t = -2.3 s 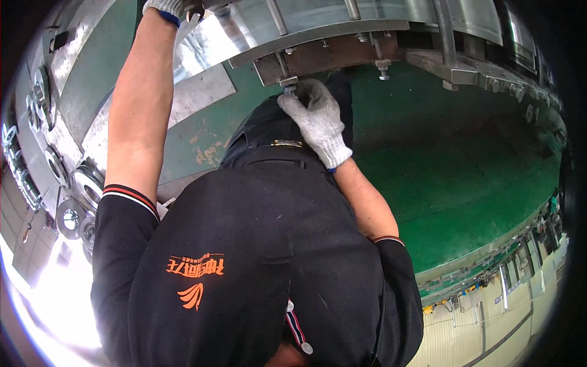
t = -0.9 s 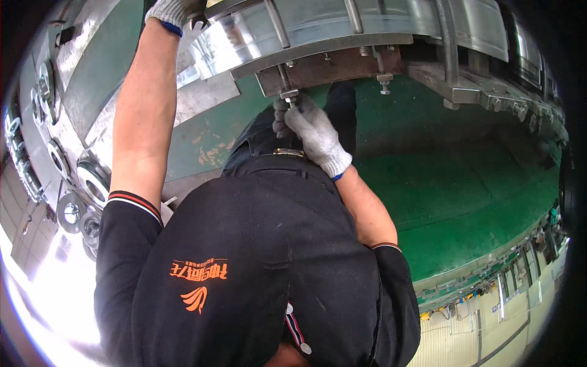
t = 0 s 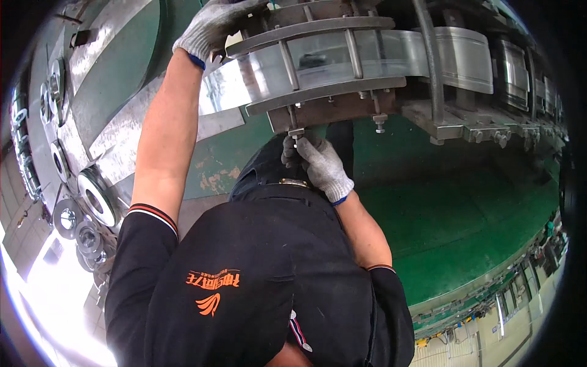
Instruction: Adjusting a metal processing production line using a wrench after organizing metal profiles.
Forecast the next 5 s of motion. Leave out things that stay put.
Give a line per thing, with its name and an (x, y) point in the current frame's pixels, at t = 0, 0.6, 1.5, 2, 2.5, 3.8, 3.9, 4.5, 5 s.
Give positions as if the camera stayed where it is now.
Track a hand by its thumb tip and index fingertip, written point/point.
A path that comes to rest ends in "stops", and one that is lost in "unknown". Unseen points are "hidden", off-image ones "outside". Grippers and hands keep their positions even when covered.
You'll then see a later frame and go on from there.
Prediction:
open-end steel wrench: (220, 50) outside (207, 12) (206, 13) (209, 9) (211, 8) (213, 6) stops
long guide adjusting bolt: (296, 138) (276, 134) hidden hidden hidden hidden hidden hidden (275, 140)
left hand: outside (252, 5)/(254, 1) (223, 17)/(224, 13) (220, 17)/(221, 14) (230, 12)/(227, 11) (229, 13)/(229, 9) (233, 14)/(232, 10) (234, 8)/(233, 7) (239, 8)/(243, 6)
right hand: (297, 141)/(287, 139) (278, 149)/(282, 157) (278, 149)/(274, 156) (285, 143)/(279, 154) (245, 161)/(244, 171) (268, 147)/(265, 164) (276, 145)/(273, 162) (269, 144)/(260, 155) (279, 141)/(270, 149)

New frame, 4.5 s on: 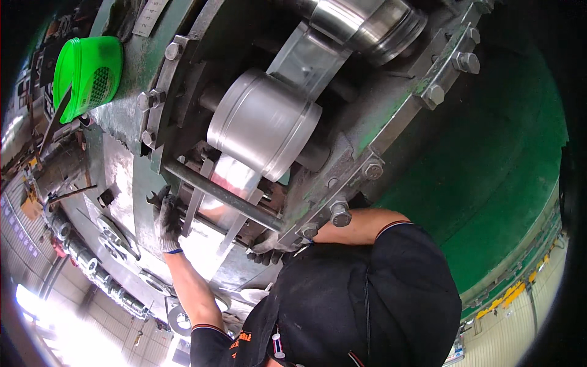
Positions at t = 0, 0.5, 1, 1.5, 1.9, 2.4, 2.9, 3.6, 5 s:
open-end steel wrench: (157, 203) (159, 201) (167, 192) (166, 223) (151, 213) (152, 216) (153, 218) (140, 216) (262, 241)
long guide adjusting bolt: hidden (253, 246) (262, 237) (262, 235) (264, 234) (263, 235) (263, 237) (265, 234) (266, 229)
left hand: (166, 197)/(168, 185) (168, 193)/(170, 180) (169, 186)/(173, 172) (170, 201)/(170, 193) (166, 196)/(167, 191) (177, 194)/(174, 182) (167, 197)/(167, 193) (164, 203)/(163, 197) (261, 245)/(264, 236)
right hand: (251, 252)/(254, 258) (254, 248)/(256, 251) (261, 236)/(259, 238) (260, 236)/(261, 234) (261, 235)/(262, 233) (260, 236)/(262, 234) (260, 237)/(262, 235) (262, 235)/(261, 232) (268, 237)/(268, 231)

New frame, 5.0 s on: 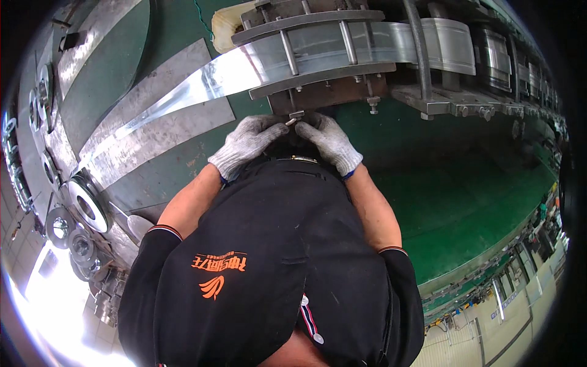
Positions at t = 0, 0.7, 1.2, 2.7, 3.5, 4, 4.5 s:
open-end steel wrench: (283, 128) (270, 147) (264, 150) (275, 135) (272, 130) (277, 126) (279, 124)
left hand: (284, 129)/(283, 125) (287, 137)/(289, 135) (272, 154)/(280, 138) (279, 142)/(279, 131) (267, 138)/(271, 129) (272, 133)/(277, 128) (274, 128)/(278, 125)

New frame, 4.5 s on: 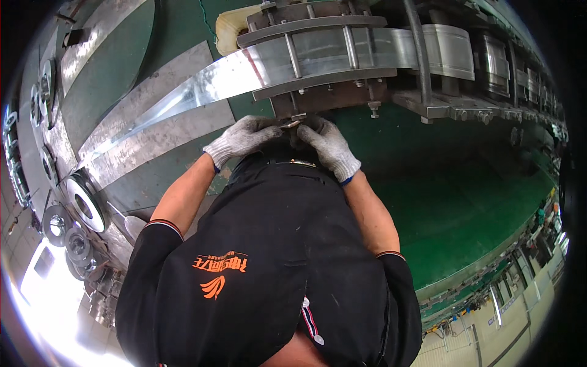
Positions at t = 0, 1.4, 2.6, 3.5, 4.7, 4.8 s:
open-end steel wrench: (281, 127) (272, 88) (270, 90) (281, 83) (344, 33) (343, 33)
left hand: (276, 131)/(280, 128) (283, 101)/(288, 100) (279, 76)/(282, 88) (292, 68)/(292, 81) (356, 33)/(347, 38) (352, 34)/(347, 39)
right hand: (299, 129)/(292, 128) (359, 113)/(354, 114) (393, 129)/(369, 128) (383, 125)/(360, 123) (431, 119)/(424, 124) (432, 117)/(426, 123)

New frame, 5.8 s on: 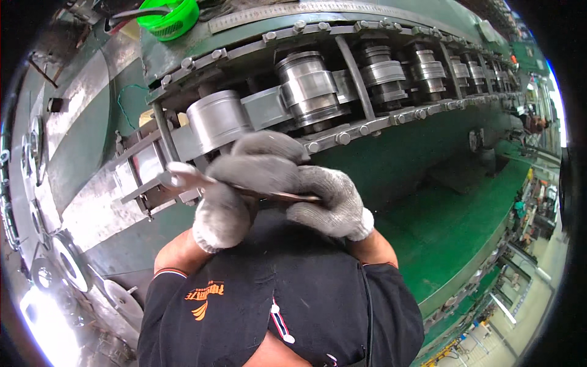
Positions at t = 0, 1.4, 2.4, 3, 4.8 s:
open-end steel wrench: (248, 190) (401, 141) (357, 145) (358, 169) (336, 1)
large hex-head bolt: (364, 130) (364, 130) (346, 141) (349, 143) (344, 141)
left hand: (205, 191)/(275, 168) (193, 165)/(190, 153) (192, 165)/(188, 154) (193, 166)/(190, 153) (203, 159)/(195, 151)
right hand: (289, 217)/(279, 188) (399, 144)/(395, 143) (347, 138)/(354, 154) (352, 146)/(346, 159) (324, 6)/(340, 6)

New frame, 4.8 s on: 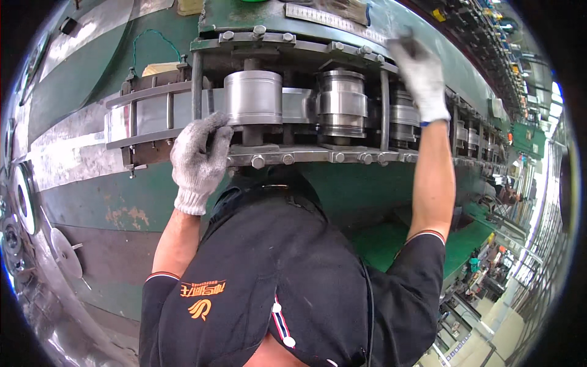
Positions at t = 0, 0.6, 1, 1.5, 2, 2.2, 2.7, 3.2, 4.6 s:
open-end steel wrench: (400, 41) (369, 43) (369, 43) (368, 44) (368, 44) (365, 43) (396, 149) (370, 180) (363, 192)
left hand: (226, 130)/(222, 119) (212, 130)/(212, 118) (209, 130)/(209, 117) stops
right hand: (392, 42)/(398, 45) (361, 49)/(368, 40) (361, 55)/(367, 44) (360, 53)/(366, 46) (357, 57)/(365, 47) (354, 56)/(363, 46) (404, 131)/(390, 134) (367, 162)/(358, 176) (365, 162)/(351, 175)

